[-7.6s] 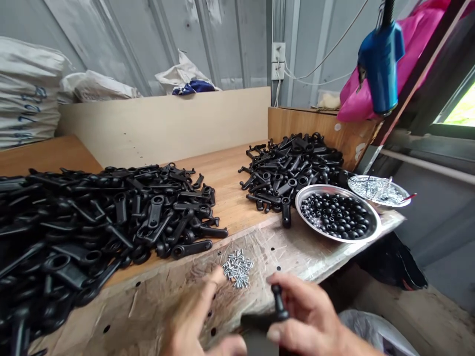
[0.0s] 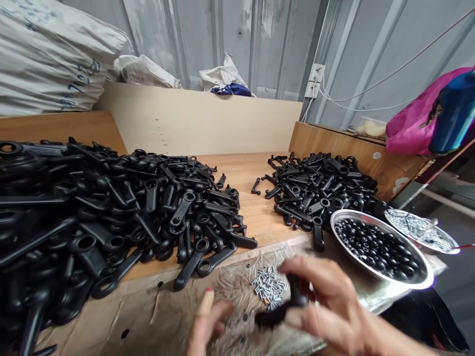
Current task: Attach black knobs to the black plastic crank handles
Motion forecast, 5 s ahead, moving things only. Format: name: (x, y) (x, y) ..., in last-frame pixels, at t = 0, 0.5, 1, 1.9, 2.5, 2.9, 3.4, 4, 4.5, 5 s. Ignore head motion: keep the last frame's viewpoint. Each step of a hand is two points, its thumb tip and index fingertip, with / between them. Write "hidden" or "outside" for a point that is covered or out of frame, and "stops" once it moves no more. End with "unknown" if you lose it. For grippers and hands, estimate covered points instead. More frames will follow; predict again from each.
black plastic crank handle: (191, 265) (191, 265) (192, 290) outside outside hidden hidden outside outside outside
right hand: (285, 309)/(274, 272) (283, 180)/(272, 173) (374, 259)/(369, 257) unknown

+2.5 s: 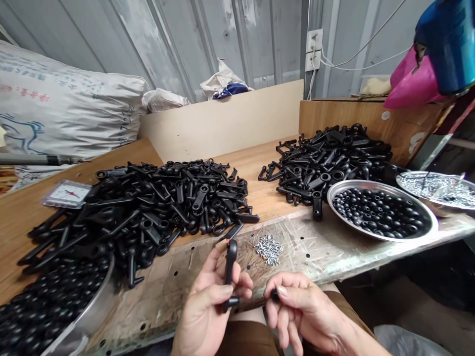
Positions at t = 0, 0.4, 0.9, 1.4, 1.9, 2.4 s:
black plastic crank handle: (229, 274) (229, 281) (246, 279) (256, 278) (249, 278) (250, 303)
round black knob: (275, 295) (269, 315) (259, 305) (264, 306) (269, 307) (274, 307)
left hand: (232, 281)/(228, 246) (234, 273)/(232, 260) (243, 267)/(236, 247) (262, 277)/(251, 255) (254, 276)/(243, 257) (232, 302)/(247, 267)
right hand: (276, 290)/(265, 298) (270, 307)/(260, 318) (260, 294)/(252, 308) (261, 294)/(261, 319) (252, 294)/(257, 322) (264, 317)/(266, 329)

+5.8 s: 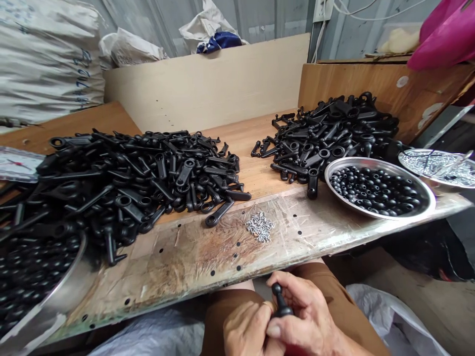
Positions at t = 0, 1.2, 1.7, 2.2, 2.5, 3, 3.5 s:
black plastic crank handle: (281, 315) (302, 279) (350, 244) (339, 266) (302, 274) (289, 273) (302, 301)
round black knob: (277, 289) (278, 259) (324, 241) (306, 263) (276, 272) (268, 272) (283, 303)
left hand: (269, 319)/(275, 313) (307, 282)/(310, 274) unknown
right hand: (267, 334)/(272, 306) (317, 293)/(303, 283) (395, 249)/(389, 254) (346, 258)/(339, 267) (307, 267)/(302, 284) (297, 283)/(285, 277) (293, 308)/(294, 309)

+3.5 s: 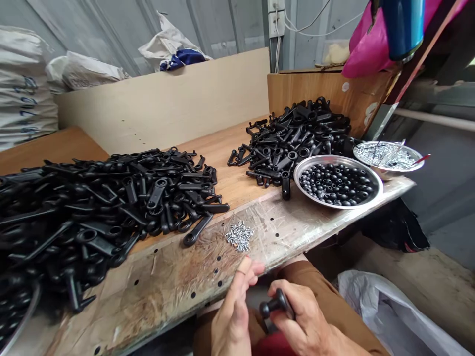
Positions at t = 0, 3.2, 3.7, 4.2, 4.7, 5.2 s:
black plastic crank handle: (197, 228) (183, 259) (187, 253) (180, 298) (227, 310) (233, 303)
left hand: (233, 296)/(253, 262) (165, 277)/(176, 260) (190, 265)/(178, 271) (170, 279)/(197, 266) (219, 295)/(229, 270) (229, 289)/(230, 271)

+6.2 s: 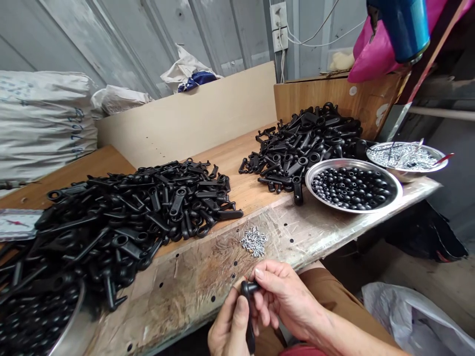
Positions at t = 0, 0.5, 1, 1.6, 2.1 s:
black plastic crank handle: (249, 316) (250, 307) (255, 307) (243, 297) hidden
round black knob: (261, 285) (259, 281) (263, 286) (239, 270) hidden
left hand: (244, 297)/(241, 285) (250, 308)/(239, 291) (256, 311)/(250, 288) (240, 299)/(218, 267) unknown
right hand: (254, 268)/(251, 284) (259, 276)/(250, 283) (261, 280)/(262, 299) (256, 297)/(248, 270) unknown

